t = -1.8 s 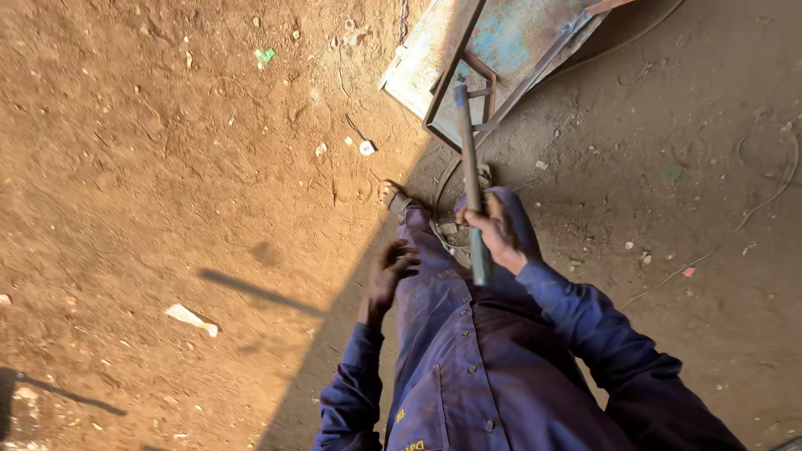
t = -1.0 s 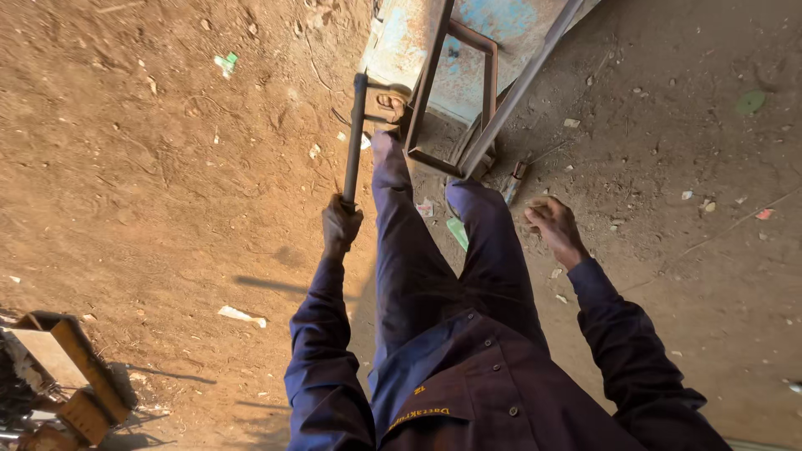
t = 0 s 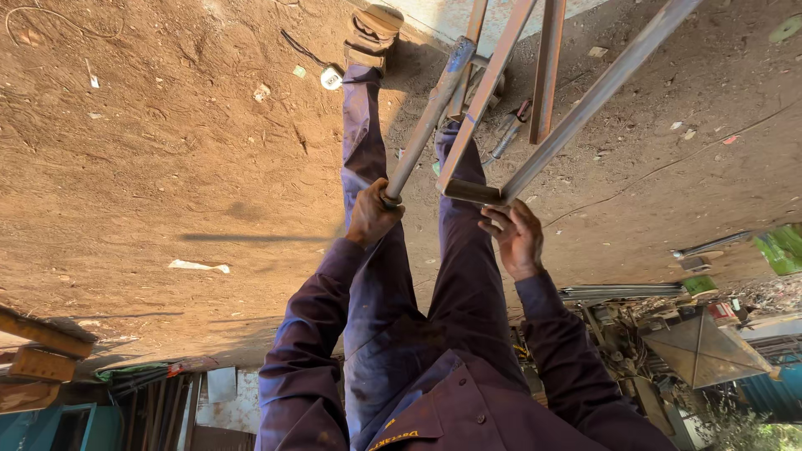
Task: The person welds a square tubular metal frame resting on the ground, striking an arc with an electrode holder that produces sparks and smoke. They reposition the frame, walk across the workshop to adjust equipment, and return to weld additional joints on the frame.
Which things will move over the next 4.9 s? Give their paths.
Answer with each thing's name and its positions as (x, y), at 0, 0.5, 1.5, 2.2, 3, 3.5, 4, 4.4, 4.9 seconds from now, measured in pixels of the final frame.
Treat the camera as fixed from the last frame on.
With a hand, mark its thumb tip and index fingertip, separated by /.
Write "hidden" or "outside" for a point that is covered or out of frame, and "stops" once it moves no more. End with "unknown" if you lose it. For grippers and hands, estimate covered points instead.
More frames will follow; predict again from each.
metal pipe bending lever with two prongs: (426, 123) (445, 139) (424, 133) (404, 130) (349, 125) (320, 144) (302, 150) (340, 185) (366, 124)
welding electrode holder with rod and cable: (510, 130) (510, 130) (510, 130) (510, 130) (510, 130) (510, 130) (513, 134) (498, 161) (487, 200)
left hand: (401, 208)/(394, 197) (464, 218)/(455, 208) (423, 220)/(416, 214) (413, 218)/(402, 212) (378, 209)/(367, 205) (358, 217)/(352, 210) (348, 229)/(344, 225) (361, 203)/(350, 196) (386, 203)/(375, 193)
right hand: (516, 209)/(501, 197) (538, 152)/(520, 155) (530, 149)/(515, 159) (522, 146)/(507, 161) (501, 146)/(490, 150) (487, 150)/(511, 148) (507, 129)/(524, 120) (482, 176)/(495, 173) (468, 209)/(481, 197)

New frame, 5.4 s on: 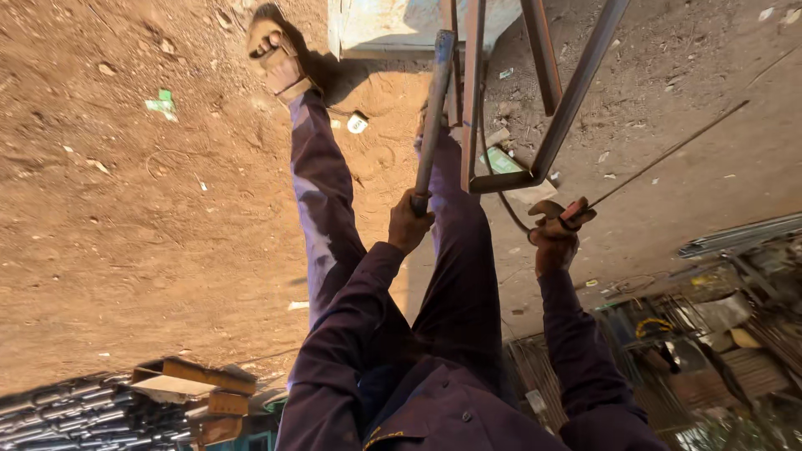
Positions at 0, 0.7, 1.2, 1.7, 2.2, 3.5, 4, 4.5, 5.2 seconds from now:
metal pipe bending lever with two prongs: (431, 125) (432, 126) (450, 120) (468, 117) (472, 116) (472, 145) (470, 161) stops
welding electrode holder with rod and cable: (560, 222) (599, 190) (664, 196) (696, 275) (659, 273) (649, 267) (649, 268) (644, 267) (638, 264)
left hand: (432, 211)/(426, 194) (445, 227)/(439, 205) (451, 221)/(447, 204) (461, 220)/(458, 204) (463, 215)/(459, 203) (468, 220)/(462, 210) (469, 219)/(458, 209) (468, 215)/(454, 204) (465, 210)/(455, 212)
right hand: (533, 236)/(541, 217) (574, 207)/(576, 191) (640, 213)/(660, 185) (705, 323)/(720, 286) (668, 325)/(691, 288) (662, 317)/(688, 298) (658, 316)/(687, 298) (653, 312)/(684, 293) (653, 314)/(671, 280)

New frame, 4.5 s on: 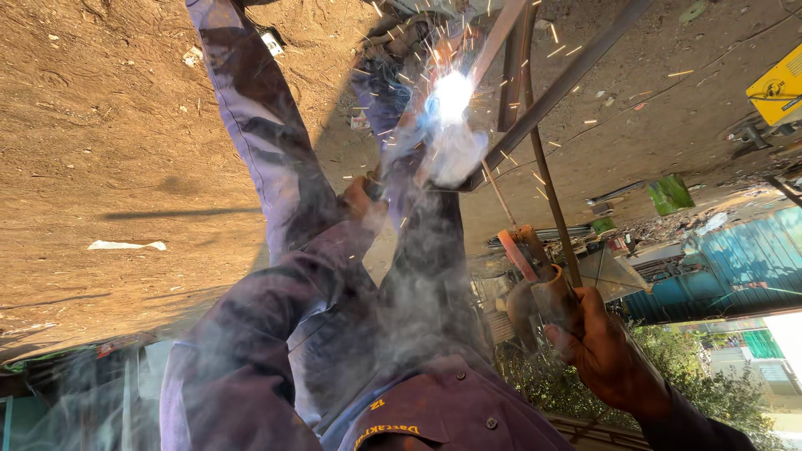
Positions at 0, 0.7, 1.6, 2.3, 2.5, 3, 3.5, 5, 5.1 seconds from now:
metal pipe bending lever with two prongs: (399, 138) (398, 136) (412, 102) (399, 95) (387, 91) (362, 85) (309, 45) (431, 120) (429, 118)
welding electrode holder with rod and cable: (543, 286) (540, 283) (536, 289) (520, 274) (512, 269) (498, 257) (493, 236) (457, 235) (457, 233)
left hand: (384, 196)/(372, 181) (383, 190)/(372, 190) (376, 201)/(373, 186) (369, 200)/(367, 179) (363, 197)/(361, 177) (350, 190)/(346, 167) (319, 166)/(310, 142) (429, 172)/(424, 166) (426, 173)/(421, 166)
right hand: (546, 323)/(562, 309) (546, 325)/(557, 298) (547, 324)/(550, 290) (523, 306)/(530, 284) (515, 301)/(521, 280) (503, 286)/(509, 264) (477, 256)/(491, 251) (451, 243)/(463, 236) (451, 241)/(463, 234)

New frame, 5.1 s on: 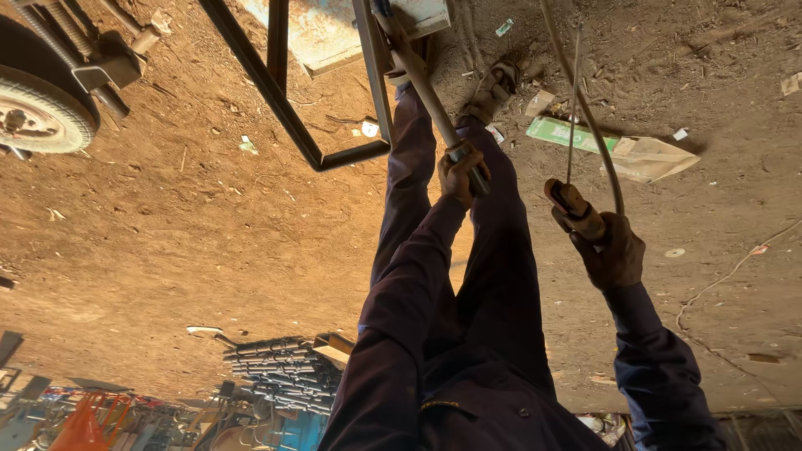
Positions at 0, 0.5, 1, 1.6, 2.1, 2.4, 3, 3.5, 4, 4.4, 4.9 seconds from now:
metal pipe bending lever with two prongs: (431, 98) (405, 112) (405, 119) (429, 120) (412, 124) (409, 119) (396, 125) (396, 125) (402, 126) (411, 125) (415, 129)
welding electrode holder with rod and cable: (580, 215) (545, 212) (535, 217) (549, 210) (557, 203) (559, 200) (551, 215) (543, 217) (508, 219) (478, 212) (469, 206)
left hand: (478, 153)/(471, 149) (444, 182)/(435, 166) (442, 193)/(435, 185) (475, 179)/(471, 169) (453, 191)/(445, 183) (459, 192)/(449, 184) (442, 198)/(433, 189) (436, 201)/(431, 192) (439, 204)/(435, 192) (445, 206)/(441, 192) (445, 212)/(444, 196)
right hand: (573, 230)/(598, 214) (539, 230)/(568, 213) (529, 234)/(556, 217) (544, 227)/(571, 208) (549, 221)/(577, 200) (552, 219)/(580, 198) (547, 234)/(571, 212) (546, 239)/(567, 213) (528, 247)/(539, 224) (492, 245)/(513, 219) (483, 235)/(508, 215)

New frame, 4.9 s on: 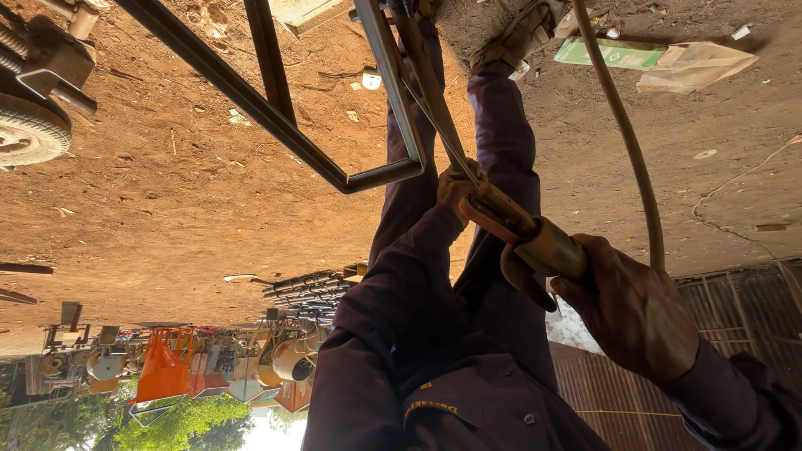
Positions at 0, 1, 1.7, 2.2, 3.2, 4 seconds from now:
welding electrode holder with rod and cable: (530, 241) (537, 240) (539, 243) (566, 235) (565, 210) (544, 240)
right hand: (552, 280)/(574, 247) (561, 281)/(579, 249) (561, 283)/(579, 252) (579, 274)/(591, 255) (602, 244)/(568, 242) (566, 280)/(578, 250)

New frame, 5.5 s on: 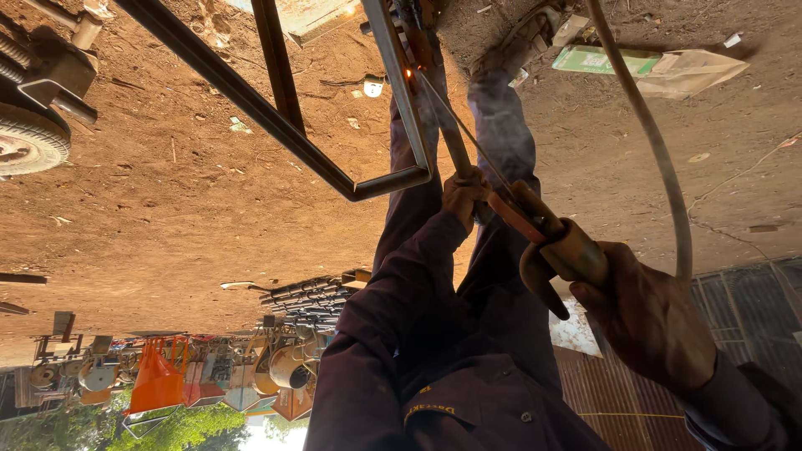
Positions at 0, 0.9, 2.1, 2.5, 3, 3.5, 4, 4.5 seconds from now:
welding electrode holder with rod and cable: (556, 244) (539, 241) (539, 237) (539, 238) (548, 237) (548, 239) (539, 238) (538, 234)
right hand: (574, 284)/(592, 254) (557, 279)/(575, 247) (556, 274)/(576, 247) (557, 275)/(577, 245) (571, 274)/(584, 242) (569, 278)/(585, 249) (563, 274)/(574, 249) (557, 268)/(576, 239)

